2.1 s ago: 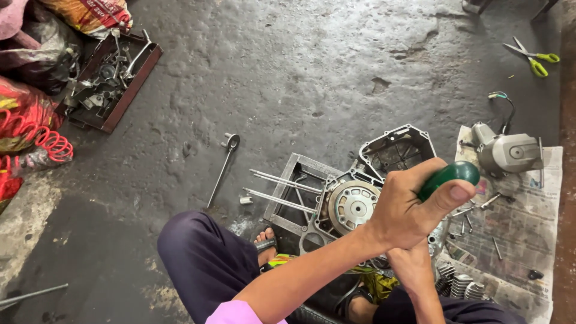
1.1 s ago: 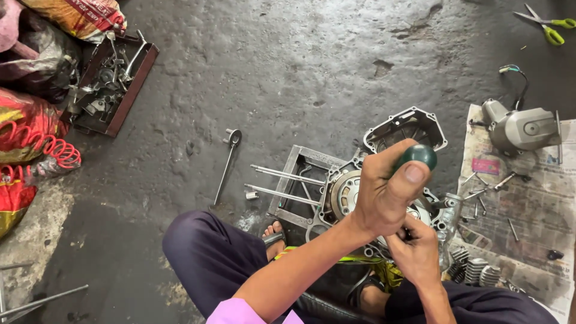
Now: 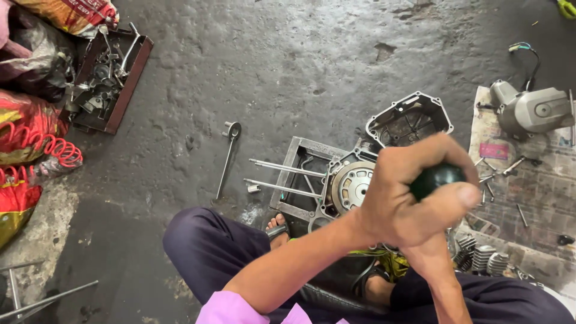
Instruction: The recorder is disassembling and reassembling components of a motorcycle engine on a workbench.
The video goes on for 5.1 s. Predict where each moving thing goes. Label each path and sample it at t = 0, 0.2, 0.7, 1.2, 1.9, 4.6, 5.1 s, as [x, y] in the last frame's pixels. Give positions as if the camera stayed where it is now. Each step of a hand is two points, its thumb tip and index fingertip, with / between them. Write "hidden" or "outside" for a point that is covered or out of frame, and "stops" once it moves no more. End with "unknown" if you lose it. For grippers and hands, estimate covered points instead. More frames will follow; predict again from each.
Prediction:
green-handled screwdriver: [438, 182] [443, 183] [429, 177] [431, 198] [385, 165] [264, 169] [284, 183]
left hand: [480, 182]/[463, 180] [483, 203]/[484, 192] [475, 189]/[460, 173] [485, 217]/[483, 197] [442, 159]/[427, 174] [257, 146]/[285, 173] [252, 155]/[293, 177]
right hand: [396, 211]/[397, 193] [393, 213]/[395, 195] [390, 222]/[394, 208] [388, 222]/[393, 207] [383, 220]/[394, 218] unknown

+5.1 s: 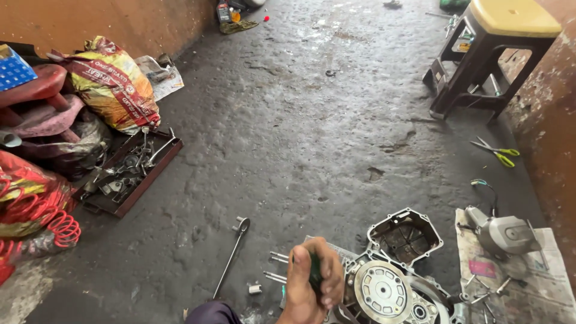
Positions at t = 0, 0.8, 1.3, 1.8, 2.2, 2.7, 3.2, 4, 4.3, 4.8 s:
green-handled screwdriver: [315, 272] [340, 254] [394, 251] [415, 260] [420, 260] [410, 275] [422, 274] [417, 265] [398, 268] [434, 262]
left hand: [294, 245]/[319, 268] [313, 223]/[344, 246] [417, 242]/[424, 257] [447, 261]/[443, 266] [450, 254]/[438, 261] [453, 279]/[449, 276] [463, 267]/[451, 257] [452, 274]/[445, 259] [434, 270]/[423, 266] [465, 263]/[459, 241]

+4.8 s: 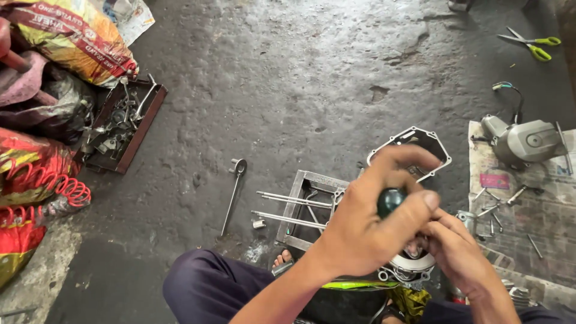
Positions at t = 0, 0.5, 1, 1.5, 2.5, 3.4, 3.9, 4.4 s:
green-handled screwdriver: [391, 202] [372, 203] [223, 211] [211, 214] [297, 213] [329, 197] [362, 233] [383, 186]
left hand: [425, 201]/[423, 176] [425, 202]/[414, 194] [243, 193]/[252, 201] [226, 192]/[238, 200] [325, 214]/[340, 213] [349, 213]/[367, 197] [381, 226]/[384, 226] [419, 181]/[408, 196]
right hand: [423, 218]/[410, 216] [399, 223]/[393, 225] [352, 233]/[354, 224] [351, 232]/[354, 222] [382, 243]/[379, 239] [372, 248]/[372, 228] [376, 243]/[375, 223] [358, 251]/[368, 236]

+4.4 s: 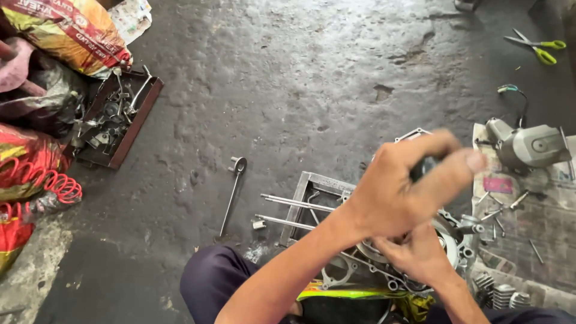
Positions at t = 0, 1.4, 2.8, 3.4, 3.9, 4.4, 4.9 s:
green-handled screwdriver: [426, 168] [383, 167] [392, 175] [373, 170] [369, 197] [367, 194] [364, 176]
left hand: [470, 162]/[451, 179] [411, 164]/[400, 153] [428, 169]/[420, 157] [383, 166]/[387, 177] [387, 188]/[378, 207] [403, 210]/[389, 217] [402, 198]/[385, 205]
right hand: [376, 240]/[384, 225] [381, 252]/[385, 187] [368, 262]/[389, 189] [369, 255]/[379, 197] [379, 234]/[369, 205] [374, 226]/[367, 202] [374, 235]/[360, 198]

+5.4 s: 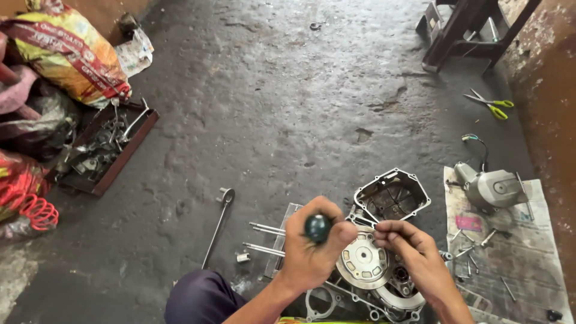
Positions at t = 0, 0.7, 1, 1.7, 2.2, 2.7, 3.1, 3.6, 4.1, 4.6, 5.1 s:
green-handled screwdriver: [317, 228] [205, 232] [206, 233] [234, 236] [250, 235] [352, 197] [392, 186] [397, 185] [394, 183] [398, 190] [382, 192]
left hand: [350, 228]/[340, 229] [223, 229]/[241, 230] [223, 231]/[241, 232] [253, 233]/[265, 237] [269, 233]/[276, 239] [382, 187]/[374, 199] [430, 181]/[409, 190] [421, 185]/[411, 191] [415, 178]/[407, 169] [424, 182]/[412, 176] [401, 185]/[396, 186]
right hand: [392, 234]/[381, 226] [381, 235]/[382, 227] [369, 241]/[373, 234] [374, 247]/[375, 239] [371, 243]/[376, 241] [390, 237]/[381, 221] [384, 237]/[379, 223] [384, 236]/[379, 222] [384, 236]/[380, 223] [382, 236]/[382, 218] [373, 267]/[382, 222]

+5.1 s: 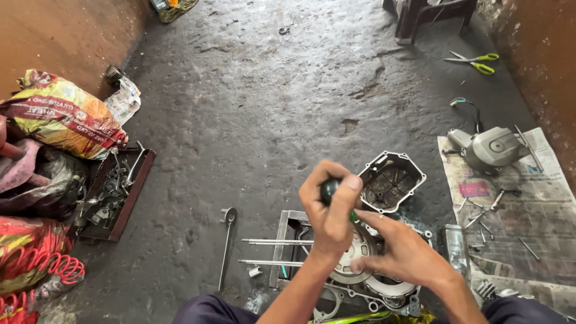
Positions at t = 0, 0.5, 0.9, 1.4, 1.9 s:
green-handled screwdriver: [332, 192] [356, 223] [338, 216] [355, 208] [348, 233]
left hand: [347, 181]/[346, 182] [385, 220]/[383, 216] [363, 207]/[363, 208] [385, 197]/[376, 193] [380, 223]/[366, 212]
right hand: [355, 262]/[359, 215] [352, 299]/[350, 234] [351, 304]/[345, 223] [353, 299]/[347, 232] [351, 282]/[346, 253]

